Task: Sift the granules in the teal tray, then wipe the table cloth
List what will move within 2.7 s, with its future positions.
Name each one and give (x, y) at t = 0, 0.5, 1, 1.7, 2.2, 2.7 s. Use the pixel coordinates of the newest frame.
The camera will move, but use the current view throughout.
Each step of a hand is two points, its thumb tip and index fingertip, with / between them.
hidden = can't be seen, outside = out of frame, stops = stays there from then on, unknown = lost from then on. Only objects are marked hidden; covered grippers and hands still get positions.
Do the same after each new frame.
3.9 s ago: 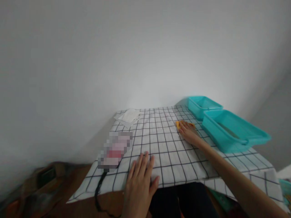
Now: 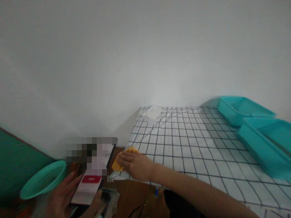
yellow cleaning cloth: (125, 159) (158, 143) (185, 131) (218, 136) (166, 187) (213, 124)

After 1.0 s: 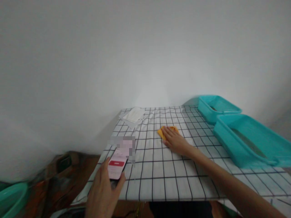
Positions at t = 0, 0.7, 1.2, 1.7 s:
yellow cleaning cloth: (167, 133) (198, 135) (141, 203) (194, 124)
left hand: (121, 172)/(109, 157) (117, 169)/(108, 158) (117, 171)/(107, 156) (137, 128)/(136, 121)
right hand: (160, 143)/(155, 134) (198, 137)/(194, 128) (154, 212)/(128, 198) (188, 129)/(188, 121)

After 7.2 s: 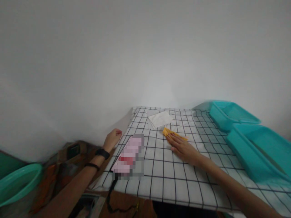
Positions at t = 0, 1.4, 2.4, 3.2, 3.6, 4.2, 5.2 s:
yellow cleaning cloth: (172, 135) (140, 160) (110, 185) (227, 156) (172, 170) (284, 186) outside
smartphone with pink screen: (129, 156) (105, 153) hidden (138, 148) (132, 151) stops
left hand: (125, 130)/(123, 128) (105, 168)/(98, 148) unknown
right hand: (170, 148)/(165, 137) (124, 184)/(123, 168) (92, 217)/(92, 192) (215, 163)/(217, 147) (163, 193)/(162, 169) (290, 200)/(276, 183) outside

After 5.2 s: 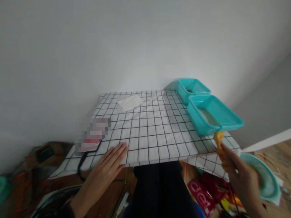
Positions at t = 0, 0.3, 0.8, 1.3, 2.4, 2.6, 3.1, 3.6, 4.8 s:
yellow cleaning cloth: (221, 145) (201, 143) (191, 145) (154, 152) (123, 156) (167, 151) (186, 151) (182, 149) (181, 127)
left hand: (122, 164)/(129, 149) (97, 177)/(112, 160) unknown
right hand: (224, 159)/(220, 144) (187, 148)/(183, 135) (182, 151)/(176, 138) (156, 163)/(138, 151) (113, 168)/(104, 161) (162, 161)/(151, 152) (178, 159)/(168, 150) (178, 157)/(167, 148) (174, 128)/(170, 120)

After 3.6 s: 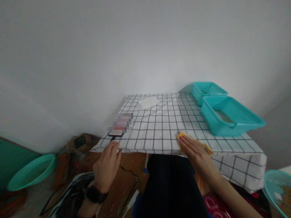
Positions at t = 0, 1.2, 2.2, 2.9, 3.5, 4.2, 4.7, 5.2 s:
yellow cleaning cloth: (193, 143) (194, 126) (175, 113) (125, 165) (147, 149) (149, 146) (182, 122) (182, 123)
left hand: (120, 150)/(120, 144) (122, 150)/(121, 144) (134, 155)/(133, 142) (101, 166)/(106, 157) (141, 155)/(143, 147) (147, 140)/(146, 135) (144, 107)/(146, 102) (145, 107)/(145, 103)
right hand: (189, 151)/(178, 140) (187, 126)/(183, 118) (168, 116)/(167, 110) (117, 161)/(106, 161) (147, 134)/(143, 136) (151, 147)/(150, 144) (180, 128)/(171, 123) (181, 132)/(172, 124)

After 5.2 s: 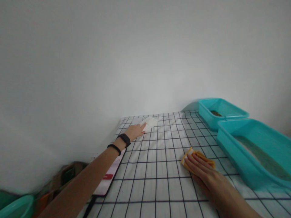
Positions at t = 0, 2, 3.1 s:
yellow cleaning cloth: (196, 160) (190, 116) (198, 119)
white tissue sheet: (148, 124) (132, 125) (131, 125)
left hand: (144, 134)/(144, 127) (151, 130)/(149, 127) (148, 131)/(146, 128)
right hand: (197, 176)/(182, 163) (183, 119)/(182, 118) (187, 122)/(189, 119)

